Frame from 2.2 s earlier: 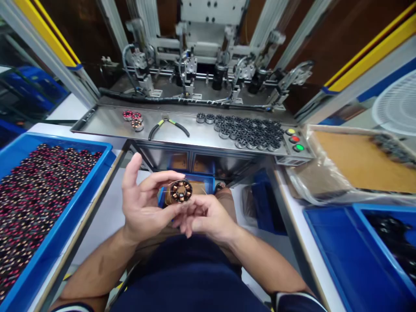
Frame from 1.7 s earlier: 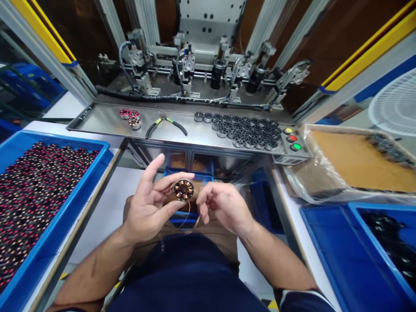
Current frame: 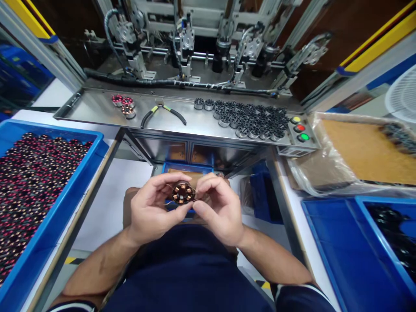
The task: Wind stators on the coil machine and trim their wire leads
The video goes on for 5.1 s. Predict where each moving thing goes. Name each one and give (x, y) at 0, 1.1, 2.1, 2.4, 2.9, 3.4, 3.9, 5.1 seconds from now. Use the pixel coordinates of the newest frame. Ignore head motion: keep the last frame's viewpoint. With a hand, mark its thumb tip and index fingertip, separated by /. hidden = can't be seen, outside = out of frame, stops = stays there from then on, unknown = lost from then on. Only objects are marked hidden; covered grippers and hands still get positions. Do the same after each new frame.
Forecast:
copper-wound stator: (183, 193) (187, 201) (179, 201) (179, 203) (180, 202) (188, 205) (188, 200) (183, 205)
left hand: (192, 204)/(183, 178) (193, 214)/(189, 189) (190, 214)/(187, 186) (191, 217)/(189, 189) (193, 212)/(189, 184) (195, 224)/(198, 192) (199, 220)/(185, 191) (159, 226)/(160, 197)
right hand: (193, 202)/(200, 196) (206, 188)/(210, 199) (201, 209)/(202, 211) (199, 209)/(198, 204) (202, 220)/(201, 215) (193, 227)/(192, 221) (206, 210)/(200, 207) (201, 200)/(197, 204)

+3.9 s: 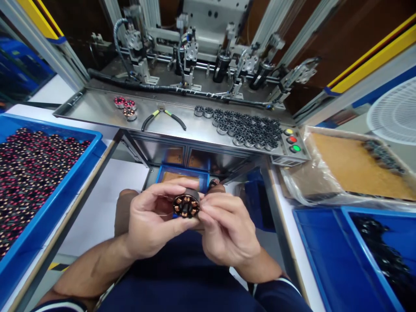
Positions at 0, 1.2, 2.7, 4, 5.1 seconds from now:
copper-wound stator: (187, 204) (182, 208) (184, 211) (188, 212) (192, 244)
left hand: (196, 223)/(184, 194) (158, 228)/(160, 199) (182, 225)/(176, 201) (185, 222)/(186, 205) (178, 193)/(201, 221)
right hand: (203, 214)/(199, 210) (199, 204)/(196, 207) (198, 202)/(197, 214) (204, 222)/(199, 221) (212, 234)/(207, 240)

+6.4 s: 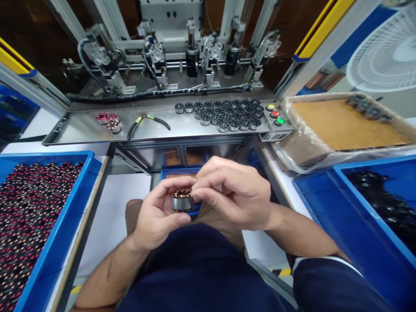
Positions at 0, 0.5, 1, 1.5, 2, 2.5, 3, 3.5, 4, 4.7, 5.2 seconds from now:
copper-wound stator: (183, 200) (176, 183) (181, 192) (186, 194) (179, 190) (182, 198) (174, 202) (108, 207) (91, 206) (135, 186) (149, 195)
green and black wire cutters: (146, 120) (146, 120) (146, 120) (146, 120) (146, 120) (146, 120) (146, 120) (146, 120) (139, 113) (193, 236) (184, 218)
left hand: (190, 216)/(184, 183) (178, 195)/(173, 173) (182, 209)/(175, 170) (188, 207)/(186, 179) (184, 204)/(177, 179) (180, 207)/(182, 187) (172, 213)/(175, 196) (119, 217)/(101, 198) (103, 215)/(84, 196) (142, 194)/(133, 174) (156, 205)/(146, 184)
right hand: (194, 194)/(197, 196) (185, 196)/(190, 207) (193, 198)/(176, 192) (194, 208)/(189, 186) (196, 193)/(197, 199) (196, 209)/(194, 201) (179, 219)/(185, 204) (142, 144)/(143, 138) (151, 112)/(152, 113) (209, 295)/(187, 224) (193, 236)/(173, 204)

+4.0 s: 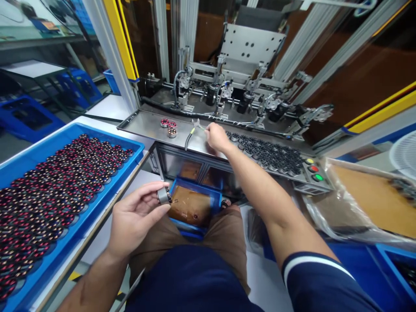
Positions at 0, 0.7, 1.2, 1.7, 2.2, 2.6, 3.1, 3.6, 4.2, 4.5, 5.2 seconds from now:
copper-wound stator: (164, 196) (196, 192) (208, 204) (208, 204) (209, 206) (209, 208) (211, 213) (213, 215) (207, 210) (210, 211) (211, 211)
green and black wire cutters: (197, 129) (232, 259) (226, 238) (223, 235) (224, 240) (223, 239) (225, 238) (225, 233) (238, 239) (234, 244) (230, 242)
left hand: (168, 206)/(163, 186) (199, 201)/(197, 181) (211, 216)/(210, 194) (211, 215)/(210, 195) (207, 213)/(211, 200) (207, 218)/(214, 204) (206, 222)/(215, 208) (208, 225)/(217, 212) (201, 217)/(214, 206) (199, 217)/(218, 209) (200, 218)/(218, 205)
right hand: (206, 132)/(206, 132) outside/(225, 245) (228, 258)/(222, 220) (224, 253)/(218, 219) (227, 259)/(220, 221) (226, 258)/(220, 220) (227, 256)/(222, 217) (226, 249)/(223, 215) (243, 270)/(235, 222) (247, 284)/(233, 229) (243, 282)/(225, 228)

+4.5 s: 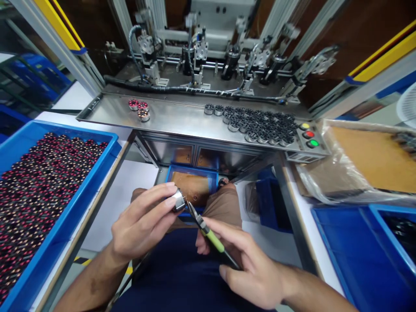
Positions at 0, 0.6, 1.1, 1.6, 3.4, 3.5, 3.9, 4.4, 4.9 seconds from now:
copper-wound stator: (179, 200) (175, 201) (175, 196) (159, 193) outside outside hidden hidden hidden
green and black wire cutters: (208, 232) (204, 230) (210, 220) (209, 217) hidden (183, 115) stops
copper-wound stator: (144, 114) (144, 114) (144, 114) (144, 114) (144, 114) (144, 114) (144, 114) (144, 118) (161, 176)
left hand: (171, 207)/(179, 199) (171, 209)/(171, 197) (172, 206)/(167, 188) (151, 198)/(161, 172) outside/(10, 304) (2, 295)/(7, 289) (110, 122)/(112, 118) (151, 119)/(136, 105) (165, 186)/(113, 163)
right hand: (225, 270)/(203, 218) (220, 269)/(195, 217) (216, 249)/(201, 207) (216, 250)/(202, 209) unknown

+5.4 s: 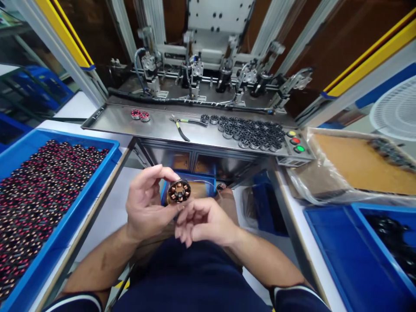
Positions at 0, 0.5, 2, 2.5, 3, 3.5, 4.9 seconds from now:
copper-wound stator: (179, 192) (183, 194) (183, 204) (182, 206) (178, 201) (179, 203) (186, 206)
left hand: (190, 201)/(162, 168) (186, 207)/(169, 169) (191, 217)/(187, 190) (188, 218)/(183, 194) (190, 211)/(182, 187) (189, 214)/(183, 189) (195, 219)/(193, 190)
right hand: (193, 234)/(183, 220) (198, 214)/(190, 215) (195, 213)/(202, 210) (193, 219)/(204, 198) (192, 216)/(196, 209) (199, 207)/(199, 213) (203, 220)/(205, 205)

